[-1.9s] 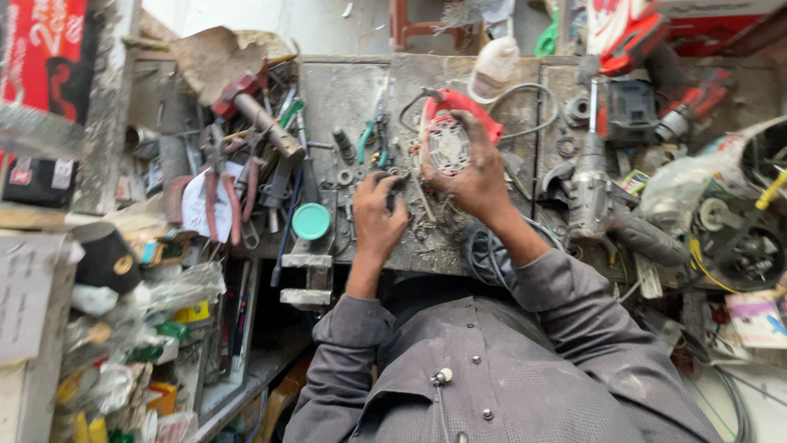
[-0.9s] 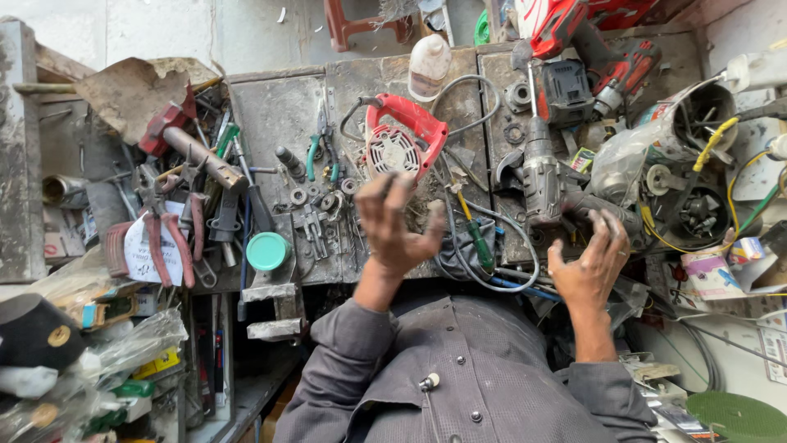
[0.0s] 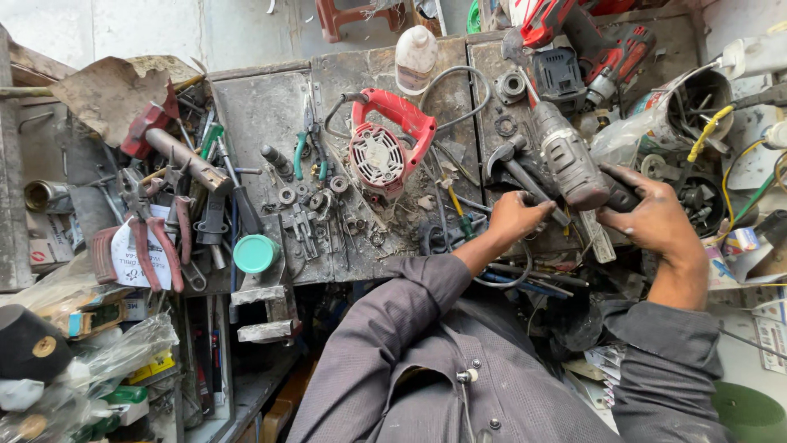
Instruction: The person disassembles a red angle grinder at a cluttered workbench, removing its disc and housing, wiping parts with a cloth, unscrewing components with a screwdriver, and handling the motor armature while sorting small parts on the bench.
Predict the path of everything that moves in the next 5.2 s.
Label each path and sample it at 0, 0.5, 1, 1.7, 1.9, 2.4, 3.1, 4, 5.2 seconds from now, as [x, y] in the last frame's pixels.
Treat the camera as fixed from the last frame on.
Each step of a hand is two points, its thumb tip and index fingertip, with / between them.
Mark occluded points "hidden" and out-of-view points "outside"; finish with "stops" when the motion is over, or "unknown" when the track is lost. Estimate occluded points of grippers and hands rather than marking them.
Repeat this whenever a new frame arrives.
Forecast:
red power tool motor housing with handle: [384, 148] [384, 148] [384, 148] [384, 148] [384, 148] [391, 141] [370, 136] [373, 139] [370, 144]
gray cordless drill: [575, 166] [565, 170] [548, 177] [527, 190] stops
steel-handled claw hammer: [521, 175] [518, 167] [488, 173] [503, 191] [510, 197] [515, 202] [453, 8] outside [522, 160]
white plastic bottle: [416, 59] [416, 59] [416, 59] [416, 59] [416, 59] [416, 59] [414, 58] [461, 34] [457, 34]
dusty metal gear housing with base plate: [379, 202] [379, 202] [379, 202] [379, 202] [379, 202] [383, 202] [400, 199] [401, 197] [400, 187]
left hand: [562, 197]/[542, 203] [562, 190]/[528, 191] [524, 191]/[513, 198] [516, 245]/[493, 207] [496, 271]/[475, 232] [399, 191]/[399, 114] [400, 180]/[367, 118] [408, 186]/[379, 124] [410, 171]/[378, 115]
right hand: [599, 217]/[603, 166] [591, 216]/[595, 170] [575, 218]/[578, 172] [532, 205]/[514, 194] [511, 204]/[497, 192] [506, 211]/[496, 218] [401, 54]/[441, 0] [453, 13]/outside [523, 161]/[507, 165]

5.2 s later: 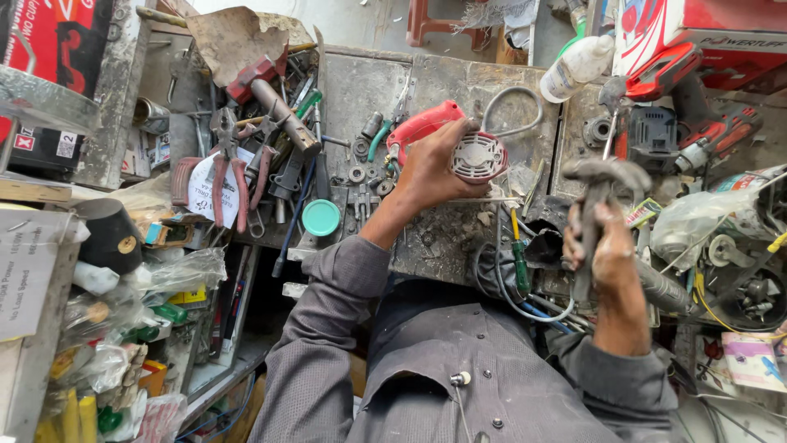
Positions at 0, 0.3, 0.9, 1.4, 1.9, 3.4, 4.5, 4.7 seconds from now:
red power tool motor housing with handle: [457, 148] [453, 133] [454, 133] [441, 122] [388, 149] [417, 200] [400, 176] [408, 173]
steel-handled claw hammer: [598, 203] [524, 230] [504, 208] [552, 204] [546, 208] [546, 199] stops
dusty metal gear housing with base plate: [482, 194] [495, 173] [507, 179] [480, 196] [480, 196] [480, 196] [480, 205] [482, 205]
small metal pinion gear: hidden hidden hidden hidden [452, 153] [460, 202] [388, 160] [399, 157]
left hand: [488, 183]/[475, 123] [490, 157]/[459, 108] [494, 146]/[453, 110] [467, 118]/[416, 92] [346, 138]/[352, 114] [357, 171]/[379, 150] [320, 155]/[342, 137] [328, 156]/[356, 136]
right hand: [600, 205]/[580, 204] [527, 244]/[512, 234] [509, 219]/[503, 210] [540, 205]/[548, 198] [538, 219]/[556, 196] [459, 215]/[470, 191] [490, 215]/[478, 185] [487, 214]/[478, 186]

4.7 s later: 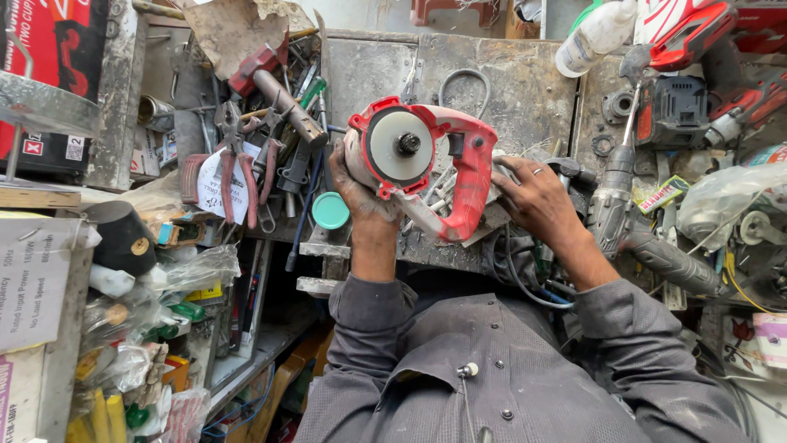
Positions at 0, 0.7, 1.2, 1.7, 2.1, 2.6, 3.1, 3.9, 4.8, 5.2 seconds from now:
red power tool motor housing with handle: [418, 160] [420, 154] [492, 193] [501, 207] [498, 211] [498, 219] [500, 221] [507, 211] [474, 166] [461, 146]
dusty metal gear housing with base plate: [496, 191] [541, 149] [555, 138] [560, 132] stops
small metal pinion gear: [408, 144] [397, 134] [481, 175] [499, 189] [509, 198] [525, 215] [527, 217] [504, 193] [455, 151] [442, 130]
left hand: [335, 147]/[362, 125] [344, 145]/[373, 124] [419, 163]/[454, 148] [433, 174]/[463, 164] [432, 178]/[461, 169] [442, 185]/[463, 176] [443, 185]/[464, 176] [442, 175]/[477, 166] [447, 175]/[442, 167] [448, 161]/[427, 145]
right hand: [501, 199]/[491, 171] [566, 146]/[551, 102] [573, 158]/[568, 100] [575, 154]/[593, 96] [569, 152]/[590, 111] [512, 229]/[520, 197] [514, 236]/[524, 198] [534, 208]/[548, 189] [509, 149]/[513, 135] [496, 140]/[502, 126]

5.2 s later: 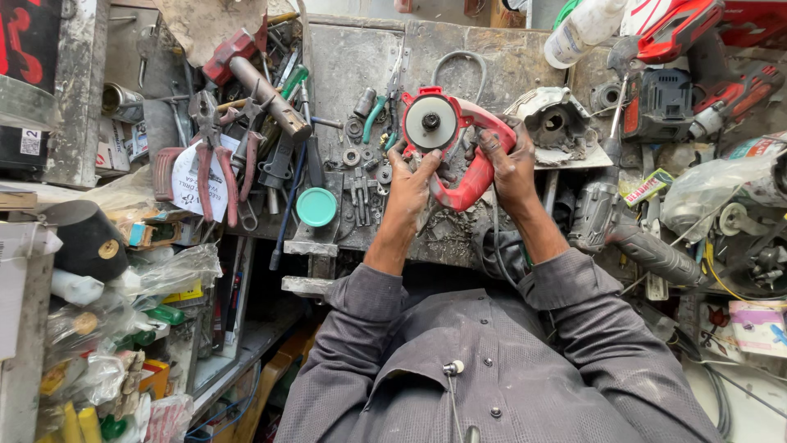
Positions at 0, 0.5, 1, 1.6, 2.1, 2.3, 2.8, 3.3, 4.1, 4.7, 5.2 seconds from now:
red power tool motor housing with handle: [450, 138] [465, 149] [466, 147] [469, 149] [460, 157] [458, 159] [459, 157] [462, 162] [460, 162] [463, 155] [465, 151]
dark gray rag: [494, 246] [494, 246] [491, 240] [541, 180] [446, 130] [444, 126] [463, 135] [449, 139] [441, 133] [498, 149] [506, 156]
small metal pinion gear: [430, 122] [446, 131] [447, 128] [452, 127] hidden hidden hidden hidden hidden hidden [534, 202]
left hand: [437, 153]/[415, 137] [452, 164]/[424, 150] [456, 174]/[415, 152] [468, 154]/[430, 112] [461, 159]/[434, 119] [461, 157]/[433, 115] [466, 156]/[435, 117] [458, 161]/[433, 116] [455, 164]/[434, 118] [465, 160]/[434, 118] [513, 218]/[508, 185]
right hand: [486, 132]/[491, 118] [507, 146]/[516, 127] [481, 255]/[488, 246] [558, 149]/[561, 145] [462, 146]/[445, 123] [452, 141]/[454, 126] [455, 85]/[475, 89] [454, 122]/[458, 114] [447, 139]/[445, 122] [516, 113]/[513, 104] [540, 204]/[540, 194]

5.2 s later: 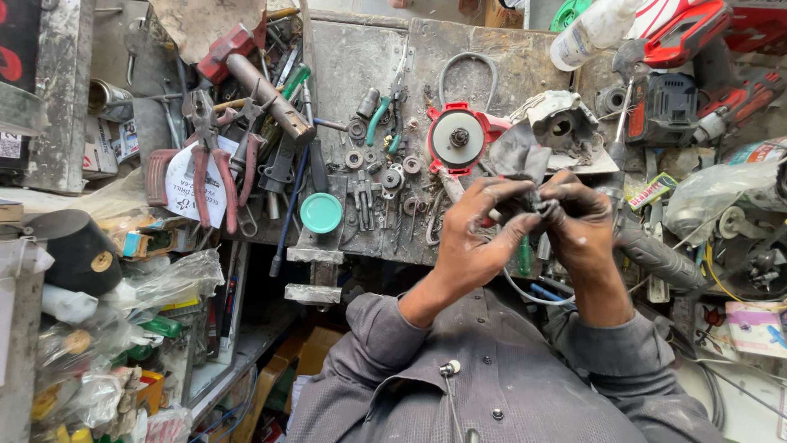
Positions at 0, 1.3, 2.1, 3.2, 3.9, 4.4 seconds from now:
dark gray rag: [519, 162] [520, 241] [510, 242] stops
small metal pinion gear: [546, 209] [498, 246] [534, 249] [498, 256] [473, 184] [457, 137]
left hand: [526, 226]/[522, 192] [478, 221]/[493, 217] [501, 246]/[519, 249] [485, 270]/[488, 245] [449, 185]/[444, 168] [453, 154]/[451, 131]
right hand: [550, 210]/[549, 200] [517, 239]/[532, 216] [538, 258]/[529, 239] [508, 261]/[503, 245] [509, 222]/[512, 206] [506, 223]/[509, 210]

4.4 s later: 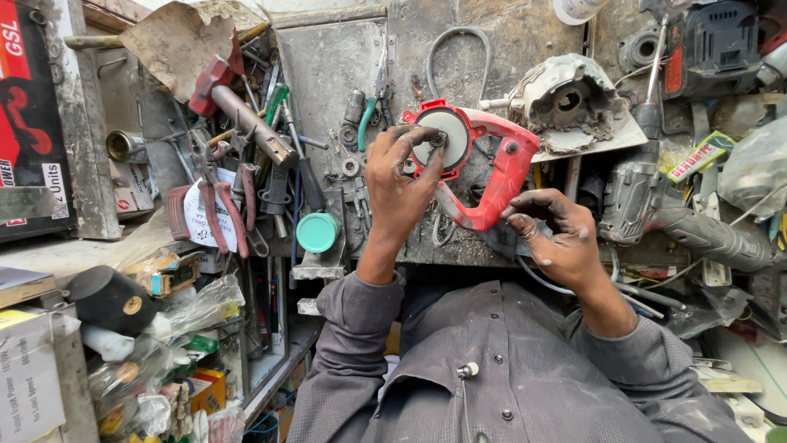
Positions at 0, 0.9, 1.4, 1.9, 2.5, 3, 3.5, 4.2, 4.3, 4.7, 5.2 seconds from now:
dark gray rag: [507, 239] [507, 239] [507, 239] [507, 239] [507, 239] [507, 239] [507, 239] [535, 220] [534, 224] [524, 223] [514, 233]
left hand: [439, 155]/[431, 132] [437, 156]/[431, 134] [435, 156]/[431, 133] [440, 177]/[388, 127] [441, 170]/[398, 128] [448, 165]/[414, 121] [434, 161]/[403, 118] [518, 231]/[519, 225] [514, 237]/[517, 232] [506, 236]/[511, 229] [497, 268]/[503, 228]
right hand: [512, 218]/[515, 203] [491, 203]/[496, 188] [470, 163]/[477, 141] [458, 165]/[432, 98] [462, 174]/[454, 107] [460, 174]/[458, 108] [464, 169]/[440, 97] [560, 242]/[566, 220] [565, 241]/[571, 219] [549, 237]/[557, 218] [544, 229]/[555, 208]

